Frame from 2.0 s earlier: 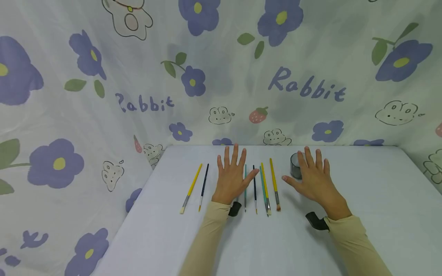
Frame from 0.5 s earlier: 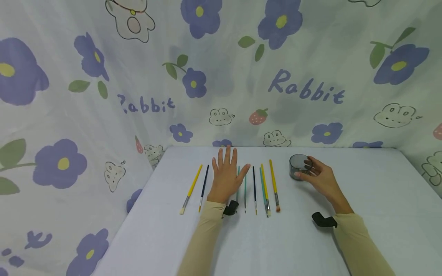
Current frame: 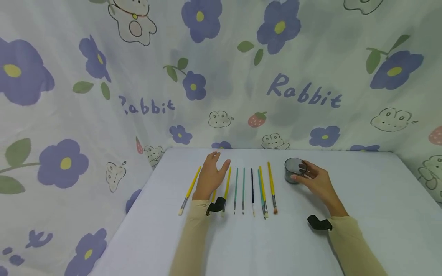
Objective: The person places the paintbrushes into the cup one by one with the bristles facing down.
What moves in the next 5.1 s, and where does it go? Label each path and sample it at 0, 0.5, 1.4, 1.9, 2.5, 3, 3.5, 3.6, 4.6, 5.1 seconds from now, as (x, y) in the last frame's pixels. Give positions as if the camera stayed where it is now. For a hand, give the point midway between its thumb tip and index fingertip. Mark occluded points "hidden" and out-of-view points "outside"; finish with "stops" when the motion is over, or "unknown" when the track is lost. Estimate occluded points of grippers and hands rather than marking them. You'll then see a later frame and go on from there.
wide yellow paintbrush: (190, 190) (190, 190) (190, 190) (191, 189) (192, 191) (196, 188) (202, 181) (203, 180) (222, 166) (234, 159)
left hand: (217, 158) (191, 162) (184, 180) (183, 185) (183, 186) (184, 178) (188, 171) (190, 170) (209, 161) (220, 154)

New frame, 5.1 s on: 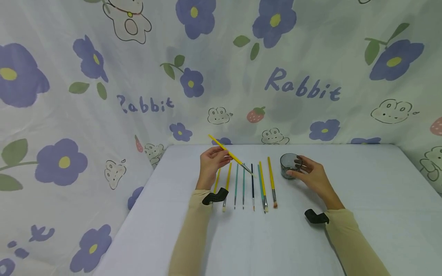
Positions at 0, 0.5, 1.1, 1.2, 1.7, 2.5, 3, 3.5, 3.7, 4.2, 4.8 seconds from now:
wide yellow paintbrush: (232, 156) (244, 149) (255, 143) (257, 143) (265, 140) (276, 148) (278, 150) (280, 152) (284, 149) stops
left hand: (219, 151) (232, 143) (243, 138) (245, 138) (255, 135) (268, 143) (271, 146) (272, 147) (270, 146) (252, 145) (210, 150)

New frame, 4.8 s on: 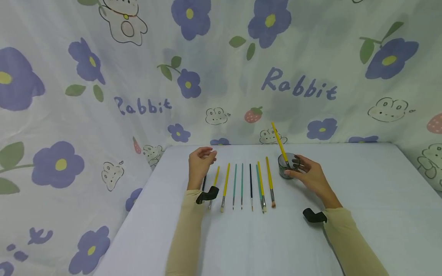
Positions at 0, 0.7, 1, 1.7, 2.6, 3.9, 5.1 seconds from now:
dark blue paintbrush: (204, 186) (204, 186) (204, 186) (204, 186) (200, 186) (200, 182) (222, 166)
left hand: (208, 150) (192, 162) (191, 168) (192, 178) (193, 182) (192, 175) (211, 158)

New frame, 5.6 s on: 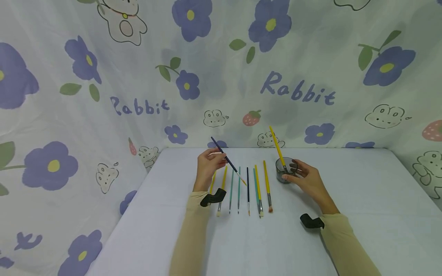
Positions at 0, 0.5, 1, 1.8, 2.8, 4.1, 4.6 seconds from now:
dark blue paintbrush: (229, 161) (239, 156) (246, 151) (258, 148) (270, 154) (278, 153) (278, 153)
left hand: (216, 153) (226, 148) (233, 144) (246, 142) (260, 148) (262, 151) (237, 151)

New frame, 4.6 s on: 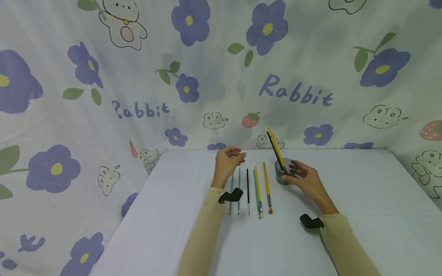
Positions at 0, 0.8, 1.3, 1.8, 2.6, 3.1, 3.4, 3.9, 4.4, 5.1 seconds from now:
thin yellow paintbrush: (210, 193) (210, 193) (210, 193) (210, 193) (210, 192) (208, 192) (211, 188) (218, 180) (226, 172) (239, 160)
left hand: (236, 153) (207, 164) (200, 173) (202, 182) (204, 186) (202, 184) (205, 179) (209, 169) (212, 162) (225, 155)

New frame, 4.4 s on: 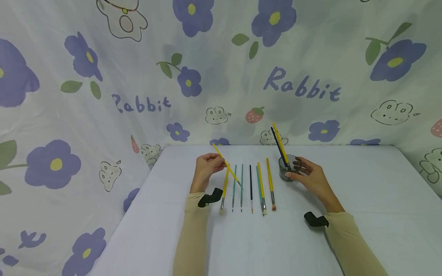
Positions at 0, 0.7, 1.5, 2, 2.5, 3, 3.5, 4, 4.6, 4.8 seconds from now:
thin yellow paintbrush: (229, 169) (242, 157) (260, 148) (266, 149) (270, 151) (274, 154) (278, 153) stops
left hand: (215, 159) (228, 151) (247, 143) (253, 143) (258, 145) (262, 146) (264, 148) (253, 148) (226, 154) (220, 157)

